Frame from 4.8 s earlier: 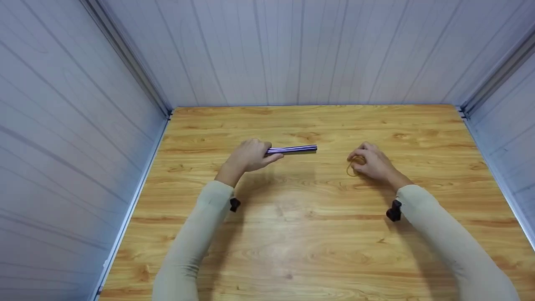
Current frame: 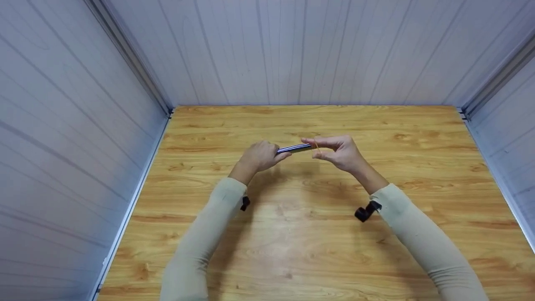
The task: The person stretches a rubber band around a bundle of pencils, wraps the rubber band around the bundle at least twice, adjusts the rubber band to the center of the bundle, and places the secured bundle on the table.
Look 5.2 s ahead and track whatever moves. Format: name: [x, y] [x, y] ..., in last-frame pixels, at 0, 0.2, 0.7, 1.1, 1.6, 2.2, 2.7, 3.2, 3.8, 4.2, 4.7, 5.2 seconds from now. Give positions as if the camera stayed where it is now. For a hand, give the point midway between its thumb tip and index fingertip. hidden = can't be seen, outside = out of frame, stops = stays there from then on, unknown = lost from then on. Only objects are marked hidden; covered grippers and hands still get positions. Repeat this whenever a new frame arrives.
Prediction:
bundle of striped pencils: [290, 150] [289, 144] [289, 125] [290, 122] [301, 137] [307, 149] [305, 155] [294, 145] [293, 123] [295, 125] [303, 144] [306, 152]
orange rubber band: [318, 149] [315, 147] [332, 141] [341, 143] [331, 142] [324, 146] [325, 150] [316, 158] [327, 141] [342, 143] [333, 145] [324, 150]
left hand: [280, 156] [281, 152] [277, 139] [278, 135] [285, 144] [289, 151] [289, 158] [278, 151] [280, 138] [280, 138] [285, 148] [288, 154]
right hand: [305, 145] [304, 148] [320, 139] [332, 132] [327, 131] [313, 145] [312, 144] [305, 159] [318, 140] [332, 133] [322, 140] [316, 148]

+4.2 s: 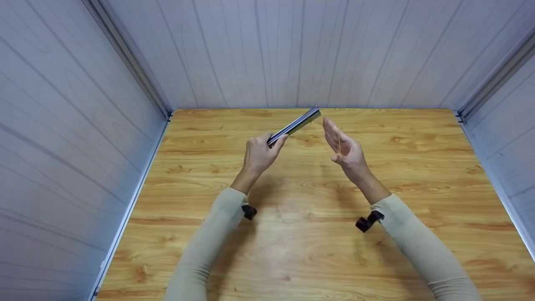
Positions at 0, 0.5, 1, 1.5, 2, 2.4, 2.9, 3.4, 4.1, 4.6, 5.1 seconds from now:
bundle of striped pencils: [293, 128] [300, 147] [303, 154] [301, 152] [298, 151] [305, 155] [307, 153] stops
orange rubber band: [339, 145] [330, 147] [321, 152] [317, 152] [316, 151] [318, 155] [323, 153] [322, 151] [319, 153] stops
left hand: [278, 140] [283, 150] [286, 156] [282, 156] [279, 155] [286, 158] [291, 152] stops
right hand: [329, 135] [319, 142] [313, 150] [317, 152] [322, 149] [316, 153] [321, 152] stops

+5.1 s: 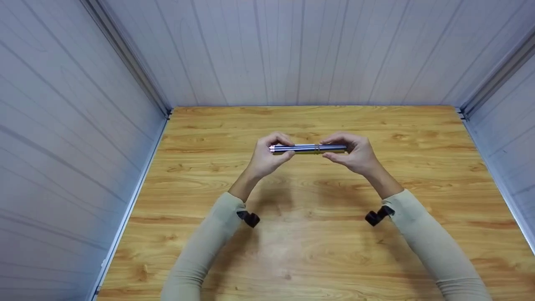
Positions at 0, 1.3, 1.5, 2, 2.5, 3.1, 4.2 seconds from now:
bundle of striped pencils: [308, 149] [311, 153] [311, 154] [309, 154] [309, 154] [308, 147] [302, 162]
orange rubber band: [318, 149] [316, 153] [316, 154] [313, 154] [311, 154] [306, 147] [303, 162]
left hand: [292, 148] [298, 152] [300, 153] [299, 152] [299, 154] [294, 147] [288, 162]
right hand: [320, 149] [315, 152] [312, 154] [311, 153] [310, 154] [316, 148] [309, 162]

